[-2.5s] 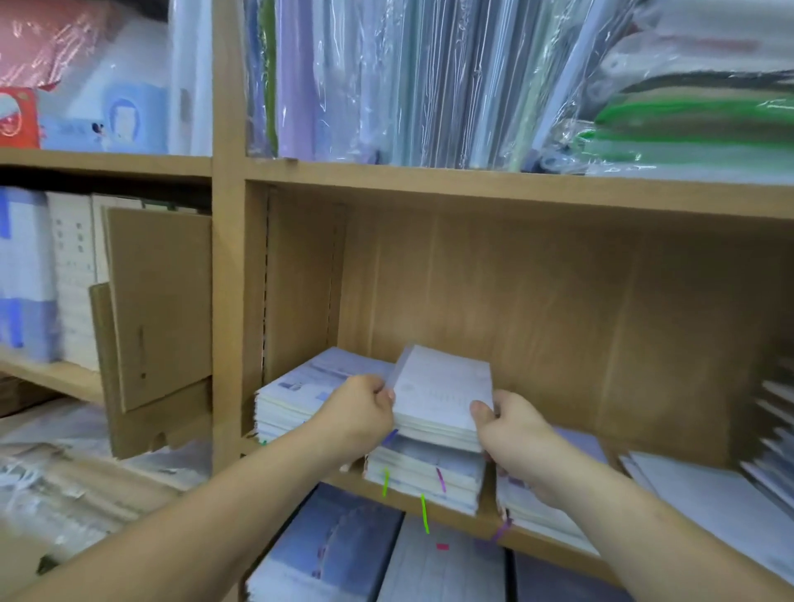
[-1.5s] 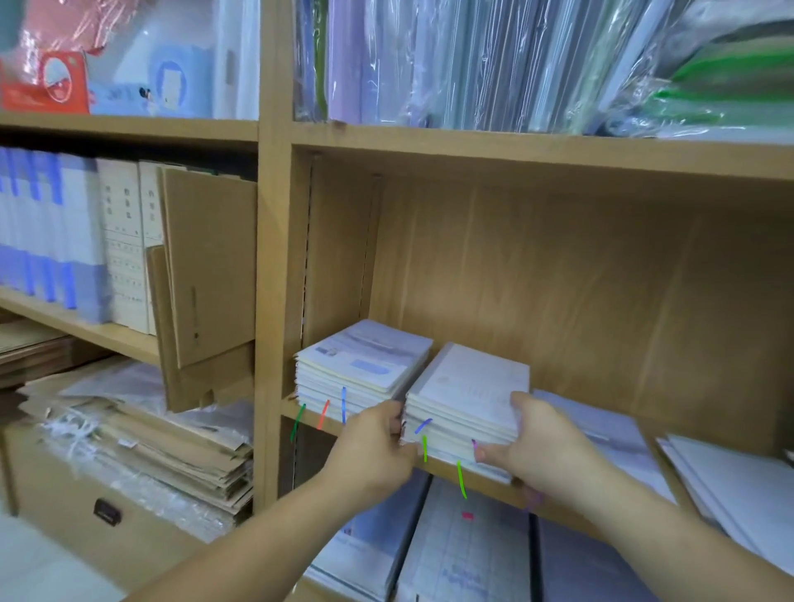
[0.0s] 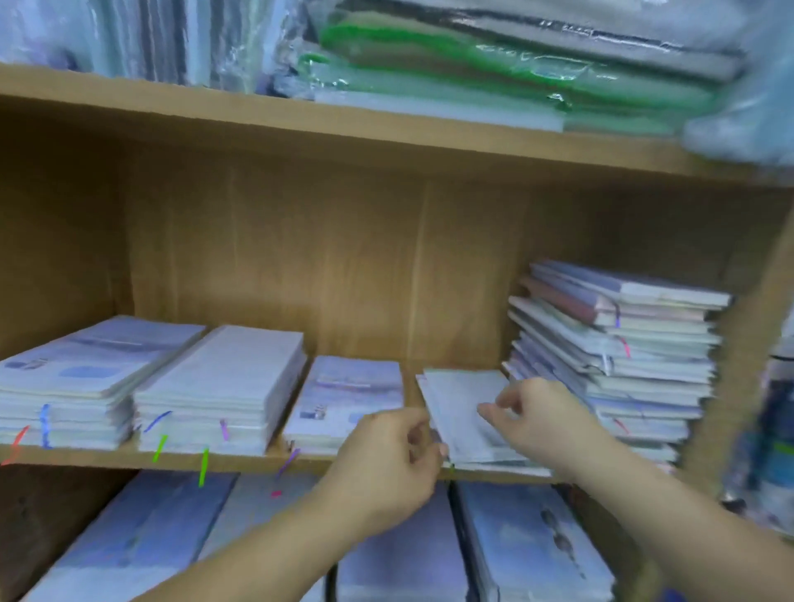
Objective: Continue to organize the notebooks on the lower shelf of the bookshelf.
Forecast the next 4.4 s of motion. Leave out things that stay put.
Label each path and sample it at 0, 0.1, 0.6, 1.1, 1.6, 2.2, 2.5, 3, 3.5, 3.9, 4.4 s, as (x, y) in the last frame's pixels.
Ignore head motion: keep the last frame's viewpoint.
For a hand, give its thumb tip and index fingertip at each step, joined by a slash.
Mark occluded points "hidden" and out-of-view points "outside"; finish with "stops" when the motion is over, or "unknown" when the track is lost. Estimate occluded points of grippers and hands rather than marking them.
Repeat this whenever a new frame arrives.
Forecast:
bunch of notebooks with tree cover: (471, 412) (471, 412) (475, 423) (499, 428) (470, 358) (484, 374) (488, 365) (370, 354) (367, 381) stops
left hand: (442, 443)/(429, 449) (475, 446)/(450, 461) (482, 437)/(468, 457) (461, 452)/(438, 389) (419, 402)/(418, 385) (422, 473)/(414, 385) (421, 452)/(420, 373) (315, 366)/(317, 363) (290, 393)/(302, 384) (279, 445)/(267, 450) (286, 472)/(301, 451)
right hand: (475, 404)/(496, 414) (497, 421)/(524, 439) (519, 451)/(529, 479) (546, 474)/(536, 453) (503, 403)/(518, 337) (508, 436)/(533, 375) (508, 438)/(536, 377) (401, 382)/(401, 369) (395, 397)/(400, 416) (367, 456)/(385, 414) (375, 446)/(382, 415)

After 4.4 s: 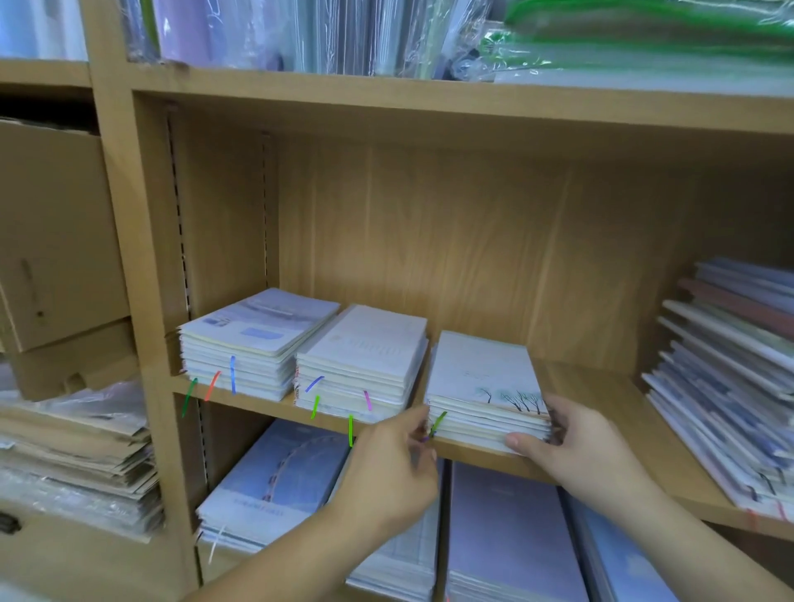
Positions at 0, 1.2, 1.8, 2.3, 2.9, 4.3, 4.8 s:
bunch of notebooks with tree cover: (484, 376) (481, 378) (485, 375) (481, 374) (484, 372) (501, 374) (501, 374)
left hand: (422, 450)/(435, 433) (420, 424)/(415, 424) (419, 412)/(418, 404) (433, 417)/(412, 421) (430, 386)/(410, 403) (433, 425)/(418, 426) (763, 343)/(740, 348)
right hand: (507, 441)/(513, 411) (512, 431)/(539, 460) (516, 423)/(552, 454) (511, 413)/(553, 438) (515, 408)/(553, 440) (515, 449)/(578, 470) outside

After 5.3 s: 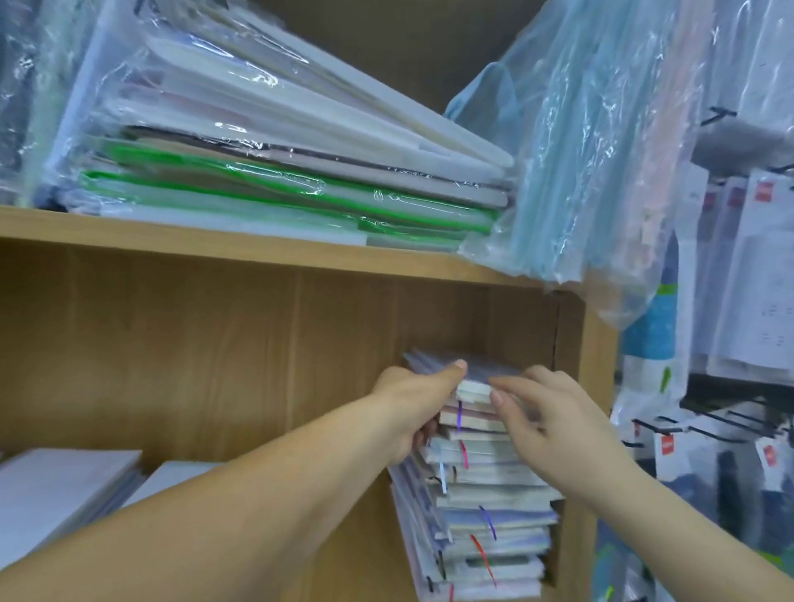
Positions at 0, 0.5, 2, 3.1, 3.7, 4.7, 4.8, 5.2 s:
bunch of notebooks with blue lettered cover: (471, 380) (474, 381) (202, 446) (192, 433) (329, 549) (320, 545) (317, 536) (317, 529)
left hand: (461, 358)/(446, 393) (456, 386)/(438, 392) (110, 489)/(81, 398) (104, 509)/(77, 411) (279, 572)/(292, 561) outside outside outside
right hand: (498, 394)/(488, 385) (533, 393)/(528, 402) (221, 508)/(243, 419) (218, 497)/(235, 419) (394, 552)/(385, 564) outside outside outside

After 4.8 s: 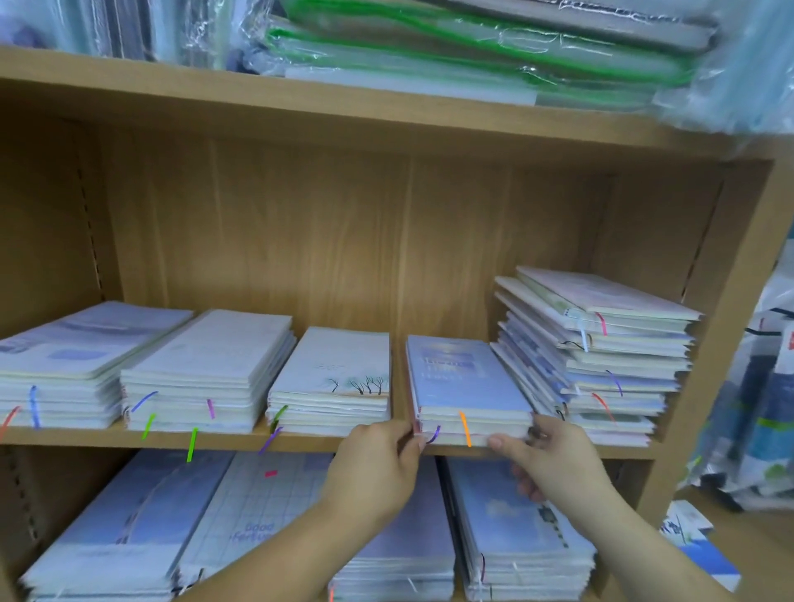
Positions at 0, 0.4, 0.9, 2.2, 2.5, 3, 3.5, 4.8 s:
bunch of notebooks with blue lettered cover: (464, 381) (463, 375) (459, 371) (461, 373) (400, 357) stops
bunch of notebooks with pink panda cover: (598, 299) (598, 299) (598, 299) (598, 299) (598, 299) (598, 299) (601, 286) (366, 273)
left hand: (421, 433)/(406, 457) (425, 427)/(409, 452) (424, 420)/(410, 450) (423, 431)/(420, 453) (423, 443)/(429, 442) (576, 302)/(544, 334) (597, 282)/(580, 304) (303, 322)/(311, 288)
right hand: (490, 443)/(522, 452) (488, 434)/(520, 452) (496, 429)/(520, 414) (498, 443)/(509, 442) (495, 434)/(516, 437) (625, 305)/(627, 302) (637, 301)/(621, 303) (406, 329)/(408, 267)

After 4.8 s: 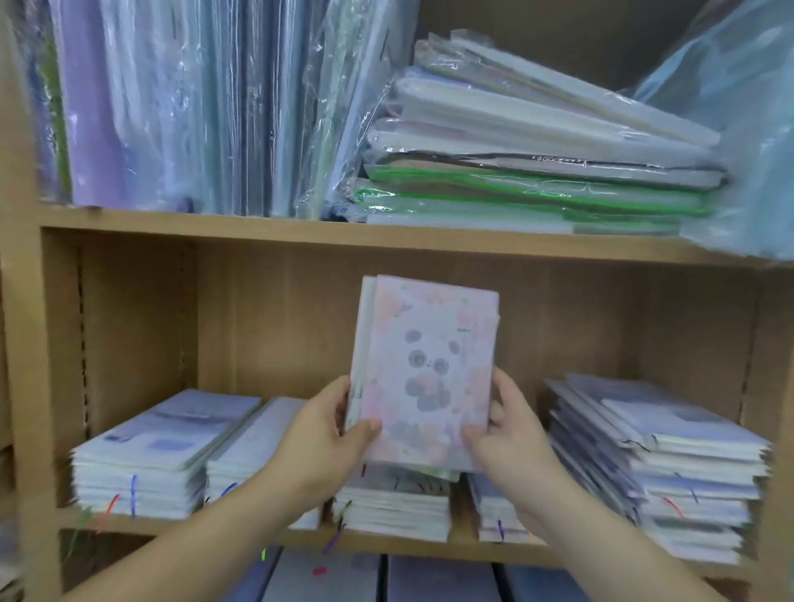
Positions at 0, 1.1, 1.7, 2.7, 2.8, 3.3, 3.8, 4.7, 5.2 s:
bunch of notebooks with pink panda cover: (426, 372) (407, 398) (412, 375) (312, 404) (336, 406) (405, 433) (405, 439) stops
left hand: (371, 420)/(379, 388) (354, 447)/(350, 394) (365, 427)/(355, 366) (234, 415)/(249, 410) (265, 416)/(273, 404) (356, 430)/(359, 447) (344, 497)/(318, 501) (356, 470)/(326, 483) (351, 465)/(326, 483)
right hand: (465, 427)/(465, 368) (439, 448)/(434, 411) (453, 423)/(440, 396) (345, 413)/(337, 423) (372, 411)/(361, 428) (448, 435)/(454, 464) (429, 488)/(473, 506) (424, 473)/(458, 505) (428, 472)/(455, 507)

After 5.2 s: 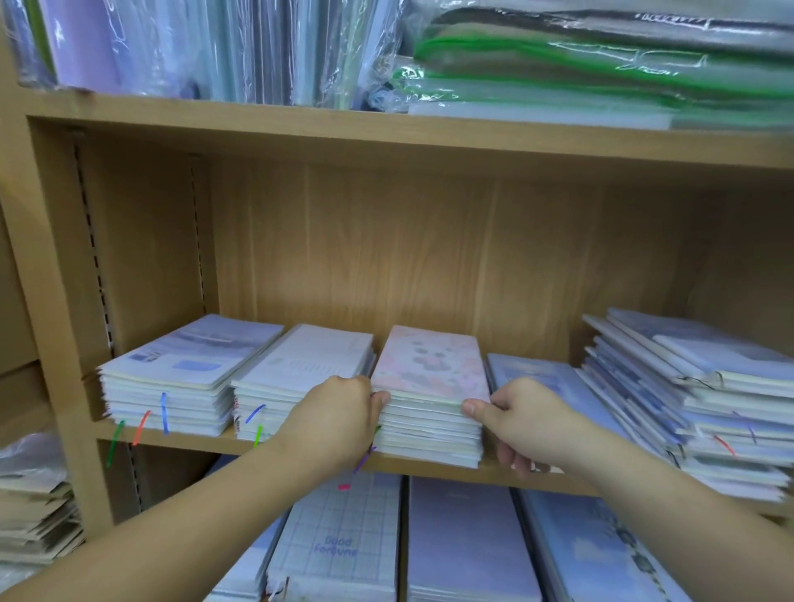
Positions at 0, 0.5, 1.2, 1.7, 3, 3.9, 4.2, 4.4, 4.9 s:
bunch of notebooks with blue watercolor cover: (695, 353) (695, 353) (729, 344) (743, 355) (583, 314) (568, 383) stops
left hand: (385, 391)/(360, 408) (627, 393)/(603, 393) (724, 354)/(689, 352) (689, 380)/(663, 358) (524, 357)/(522, 320) (546, 406)/(520, 410) (545, 418)/(516, 420) (545, 417)/(516, 419) (540, 406)/(513, 419)
right hand: (466, 402)/(493, 437) (701, 352)/(709, 386) (791, 368)/(773, 368) outside (624, 382)/(611, 352) (600, 415)/(617, 405) (598, 433)/(621, 404) (601, 422)/(621, 410) (606, 418)/(628, 426)

